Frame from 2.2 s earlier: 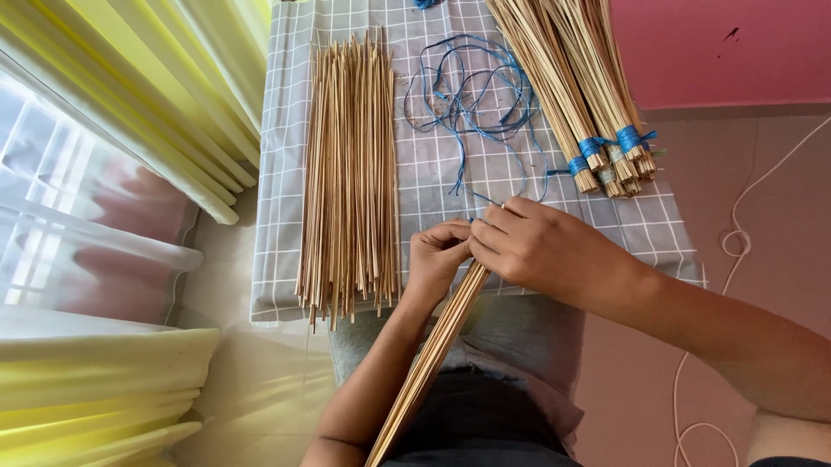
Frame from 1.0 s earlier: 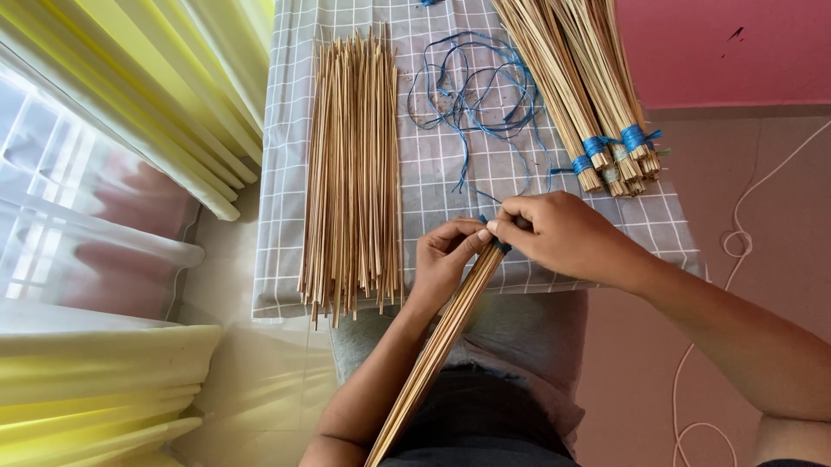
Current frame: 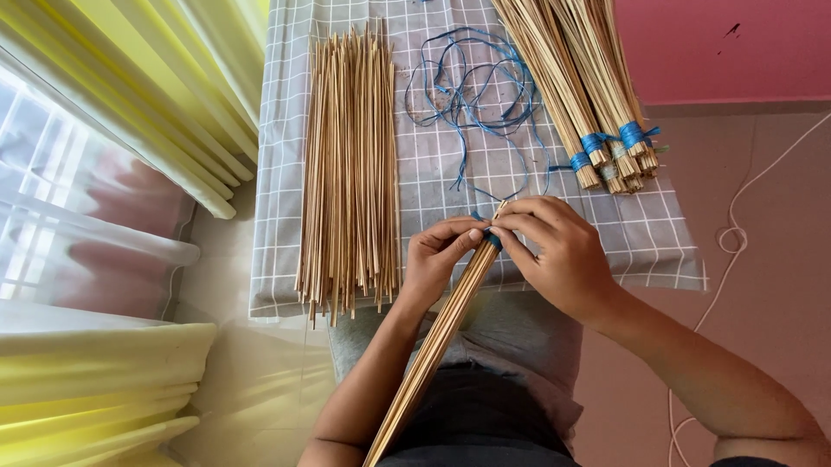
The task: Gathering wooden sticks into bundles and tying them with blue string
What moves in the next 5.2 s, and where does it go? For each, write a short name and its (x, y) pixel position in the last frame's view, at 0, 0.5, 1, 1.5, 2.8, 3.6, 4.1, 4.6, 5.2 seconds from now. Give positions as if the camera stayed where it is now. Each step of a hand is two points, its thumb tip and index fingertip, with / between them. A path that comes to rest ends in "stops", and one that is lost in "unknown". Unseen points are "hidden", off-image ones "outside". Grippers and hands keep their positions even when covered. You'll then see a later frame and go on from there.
left hand: (485, 230)/(489, 221) (485, 229)/(484, 218) (476, 225)/(482, 205) (474, 221)/(480, 216) (468, 229)/(464, 229) (453, 211)/(454, 223) (457, 214)/(460, 222) stops
right hand: (500, 226)/(496, 222) (498, 227)/(493, 223) (496, 228)/(490, 223) (496, 227)/(488, 222) (491, 222)/(476, 217) (488, 220)/(470, 215) (477, 213)/(464, 205) (474, 210)/(468, 207) (471, 223)/(468, 213)

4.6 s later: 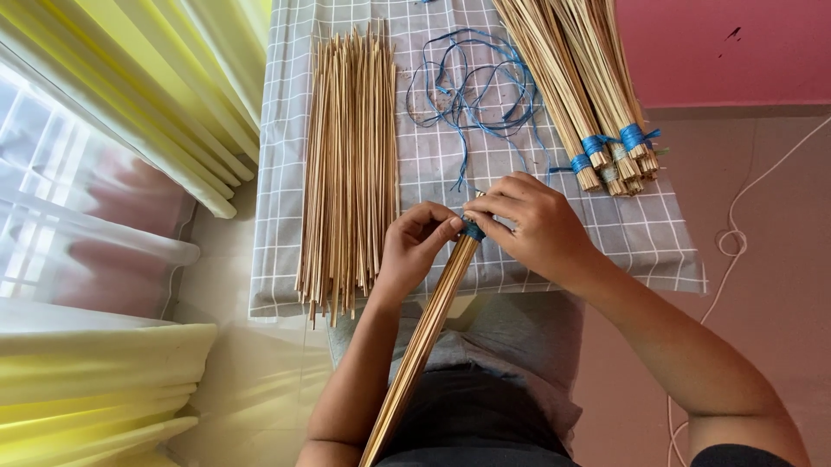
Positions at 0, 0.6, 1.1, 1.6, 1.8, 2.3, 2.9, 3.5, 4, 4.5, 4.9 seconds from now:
right hand: (474, 211)/(469, 208) (471, 224)/(468, 214) (472, 221)/(466, 214) (472, 219)/(468, 222) (473, 223)/(467, 222) (475, 223)/(465, 216) (481, 226)/(460, 215) (466, 240)/(480, 225) (476, 233)/(480, 231) (486, 236)/(501, 249) (492, 237)/(499, 246)

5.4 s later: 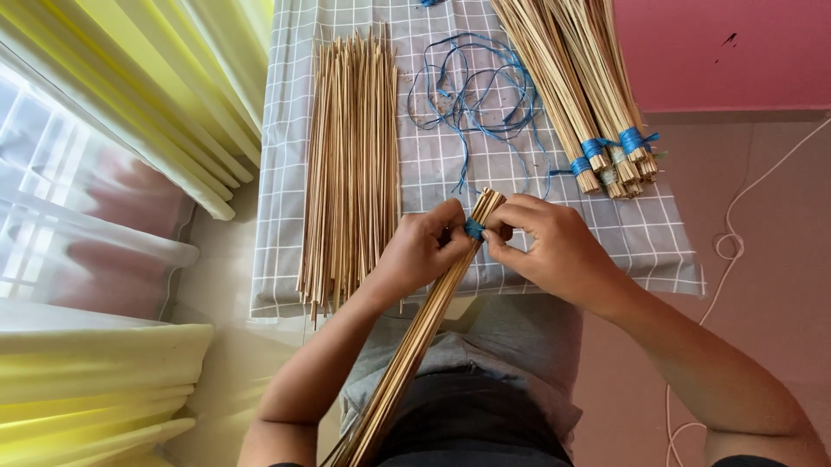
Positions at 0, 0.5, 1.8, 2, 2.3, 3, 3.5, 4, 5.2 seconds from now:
stick bundle tied with blue string: (408, 354) (397, 354) (396, 353) (394, 349) (383, 344) (420, 172) (592, 63) (602, 69) (594, 67)
left hand: (462, 233)/(461, 238) (437, 227)/(439, 237) (445, 226)/(457, 248) (448, 222)/(453, 243) (461, 225)/(460, 246) (531, 322)/(539, 322) (498, 287)/(492, 281) (488, 298)/(486, 296) (483, 312)/(476, 315)
right hand: (486, 234)/(493, 241) (463, 240)/(467, 241) (470, 243)/(476, 251) (475, 243)/(474, 248) (490, 251)/(490, 254) (469, 230)/(449, 223) (590, 50)/(597, 46) (580, 64)/(596, 54) (522, 121)/(497, 113)

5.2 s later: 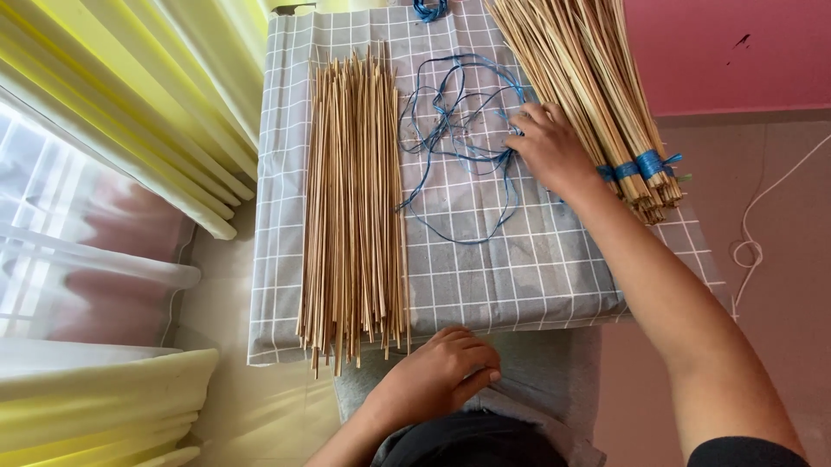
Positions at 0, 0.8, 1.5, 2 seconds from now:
single thin wooden stick: hidden hidden (401, 230) (409, 206)
left hand: (500, 375)/(492, 376) (395, 285)/(392, 282) (373, 210)/(369, 208) (356, 183)/(376, 183)
right hand: (533, 149)/(506, 142) (425, 213)/(428, 209) (398, 229)/(409, 235) (406, 204)/(406, 210)

